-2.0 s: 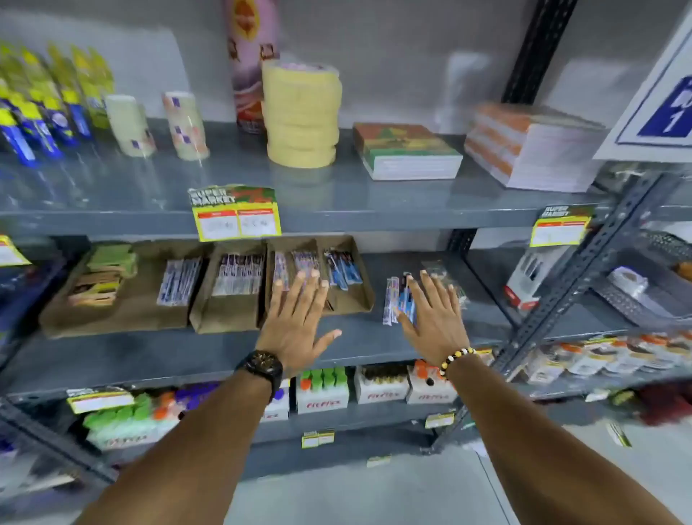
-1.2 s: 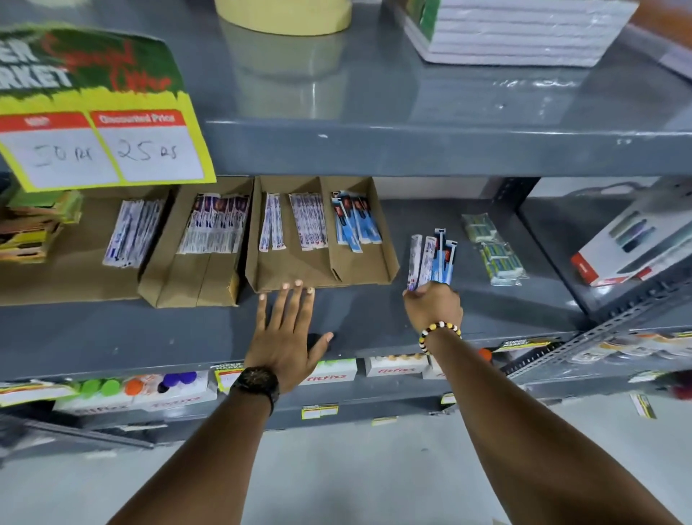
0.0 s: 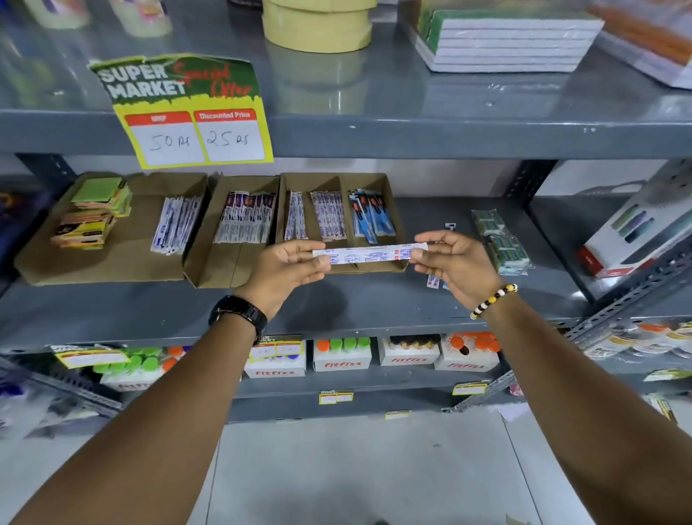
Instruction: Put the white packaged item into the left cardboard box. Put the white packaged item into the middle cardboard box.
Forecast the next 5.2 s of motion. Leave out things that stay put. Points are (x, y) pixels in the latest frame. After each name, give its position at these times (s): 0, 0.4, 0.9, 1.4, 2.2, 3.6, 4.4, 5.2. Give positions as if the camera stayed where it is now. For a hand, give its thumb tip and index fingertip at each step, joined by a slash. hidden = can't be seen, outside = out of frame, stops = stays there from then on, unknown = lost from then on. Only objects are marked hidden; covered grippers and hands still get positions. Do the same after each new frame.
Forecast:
white pen packet: (370, 254) (367, 259) (364, 236) (308, 221) (301, 225) stops
white pen packet: (434, 280) (434, 280) (434, 280) (434, 280) (434, 280) (410, 217) (348, 235) (357, 238)
left hand: (326, 262)/(325, 247) (322, 263)/(319, 248) (314, 292)/(293, 264) (324, 320)/(313, 283) (324, 317)/(314, 282) (328, 274)/(316, 246) (294, 238)/(298, 236) (338, 301)/(319, 269)
right hand: (414, 254)/(414, 241) (410, 259)/(408, 238) (400, 254)/(403, 239) (312, 219)/(316, 228) (448, 273)/(445, 275) (436, 229)/(434, 229) (396, 231)/(387, 230) (378, 271)/(377, 268)

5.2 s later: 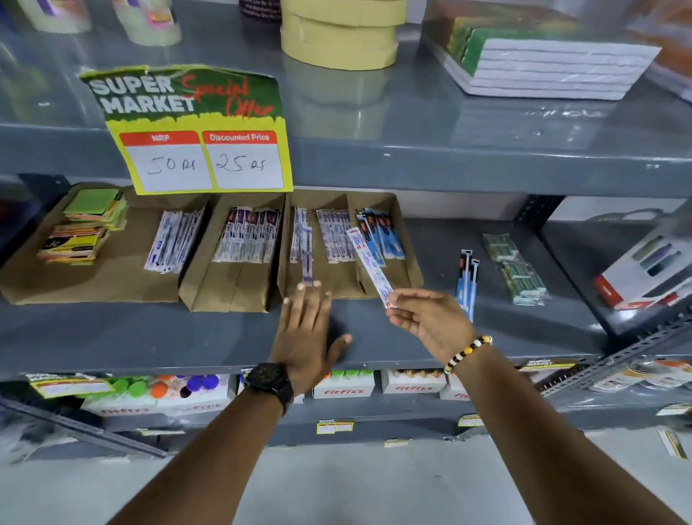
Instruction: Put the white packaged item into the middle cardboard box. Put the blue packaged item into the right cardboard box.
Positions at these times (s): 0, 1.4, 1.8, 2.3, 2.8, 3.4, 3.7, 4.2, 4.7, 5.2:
white pen packet: (371, 266) (325, 249) stops
blue pen packet: (463, 278) (463, 278) (456, 275) (468, 245) (410, 259) (402, 280) (398, 281) (407, 242) (390, 238) (393, 238)
left hand: (346, 331)/(325, 294) (343, 340)/(328, 303) (344, 339)/(329, 302) (345, 316)/(345, 290) (334, 262)/(340, 258) (335, 280)/(338, 274) (332, 279)/(335, 274) (348, 326)/(331, 295) (354, 336)/(333, 299) (353, 336)/(334, 301)
right hand: (392, 301)/(390, 298) (465, 306)/(472, 316) (464, 303)/(471, 312) (505, 278)/(503, 272) (464, 263)/(455, 259) (455, 278)/(446, 273) (453, 280)/(446, 277) (440, 282)/(437, 277) (396, 257)/(395, 252) (474, 299)/(476, 303)

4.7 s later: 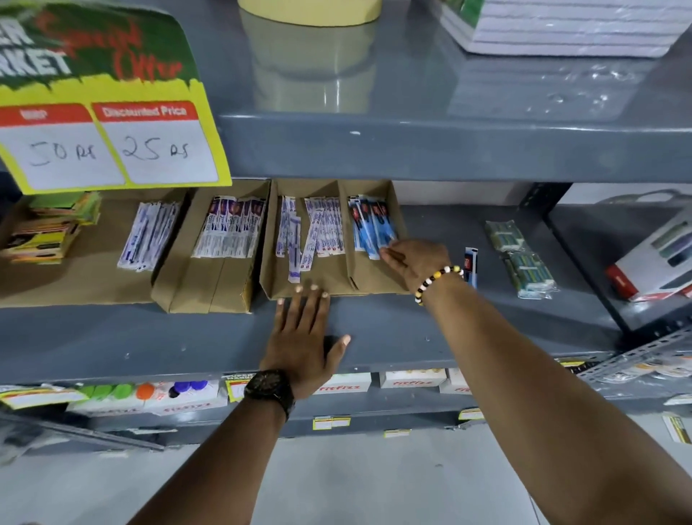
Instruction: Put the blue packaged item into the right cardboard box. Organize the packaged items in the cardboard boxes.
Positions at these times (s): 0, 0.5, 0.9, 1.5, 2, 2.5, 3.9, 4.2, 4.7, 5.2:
blue pen packet: (470, 267) (470, 267) (465, 275) (484, 269) (402, 267) (365, 301) (367, 238) stops
left hand: (344, 336)/(322, 296) (343, 337)/(323, 298) (343, 337)/(324, 299) (329, 314)/(308, 280) (309, 262)/(314, 243) (306, 296)/(307, 268) (321, 339)/(310, 305) (321, 339)/(308, 305) (303, 315)/(295, 288) (287, 284)/(292, 281)
right hand: (390, 250)/(388, 244) (475, 295)/(478, 298) (462, 300)/(475, 309) (490, 288)/(495, 288) (458, 275)/(455, 265) (427, 296)/(419, 279) (390, 241)/(389, 239) (412, 287)/(403, 275) (388, 344)/(394, 309) (387, 344)/(391, 313)

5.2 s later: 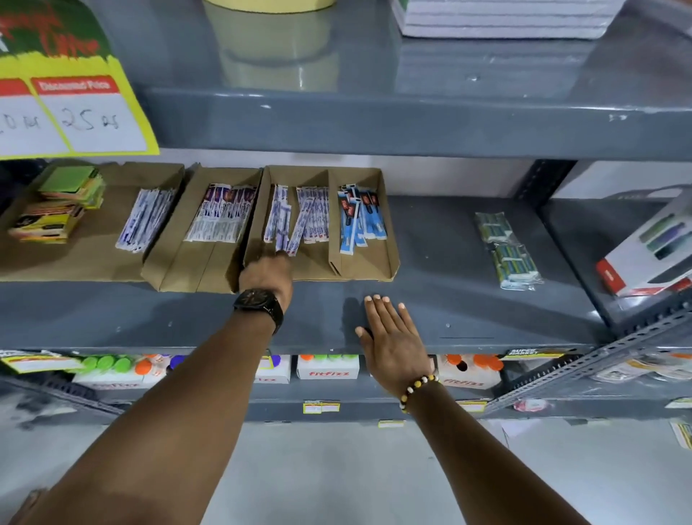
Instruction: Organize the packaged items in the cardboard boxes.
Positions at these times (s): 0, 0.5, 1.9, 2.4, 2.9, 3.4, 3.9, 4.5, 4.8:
white pen packet: (282, 228) (287, 212) (266, 205) (266, 205) (266, 205) (266, 205) (266, 205) hidden hidden
white pen packet: (297, 231) (297, 231) (297, 231) (297, 231) (295, 221) (292, 215) (295, 214) hidden hidden
left hand: (270, 267)/(277, 266) (266, 247)/(275, 247) (291, 265)/(290, 233) (285, 265)/(287, 248) (292, 252)/(289, 230) (291, 246)/(291, 240) (289, 249)/(289, 242) (335, 250)/(339, 222) (352, 255)/(346, 253)
right hand: (362, 327)/(369, 298) (364, 327)/(371, 304) (316, 242)/(321, 220) (300, 245)/(292, 238) (296, 247)/(302, 252) (299, 242)/(308, 241) (302, 246)/(308, 249) (380, 238)/(378, 218) (374, 250)/(370, 244)

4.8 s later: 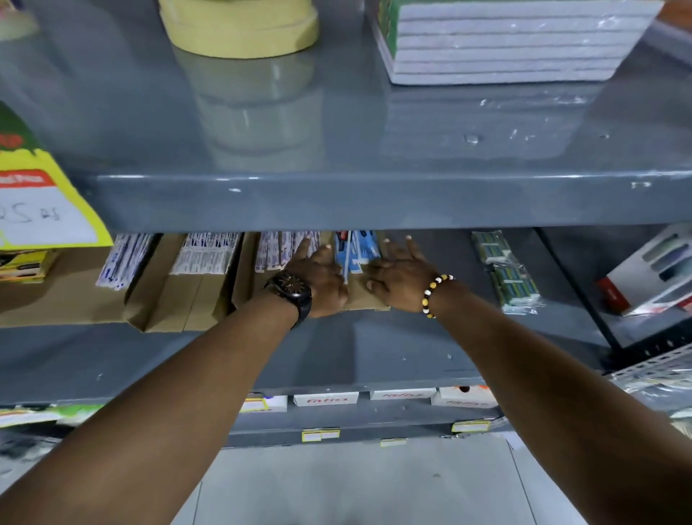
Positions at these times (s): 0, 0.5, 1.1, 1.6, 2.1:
left hand: (347, 286)/(341, 282) (350, 280)/(338, 266) (347, 280)/(340, 279) (341, 281)/(339, 257) (343, 293)/(340, 258)

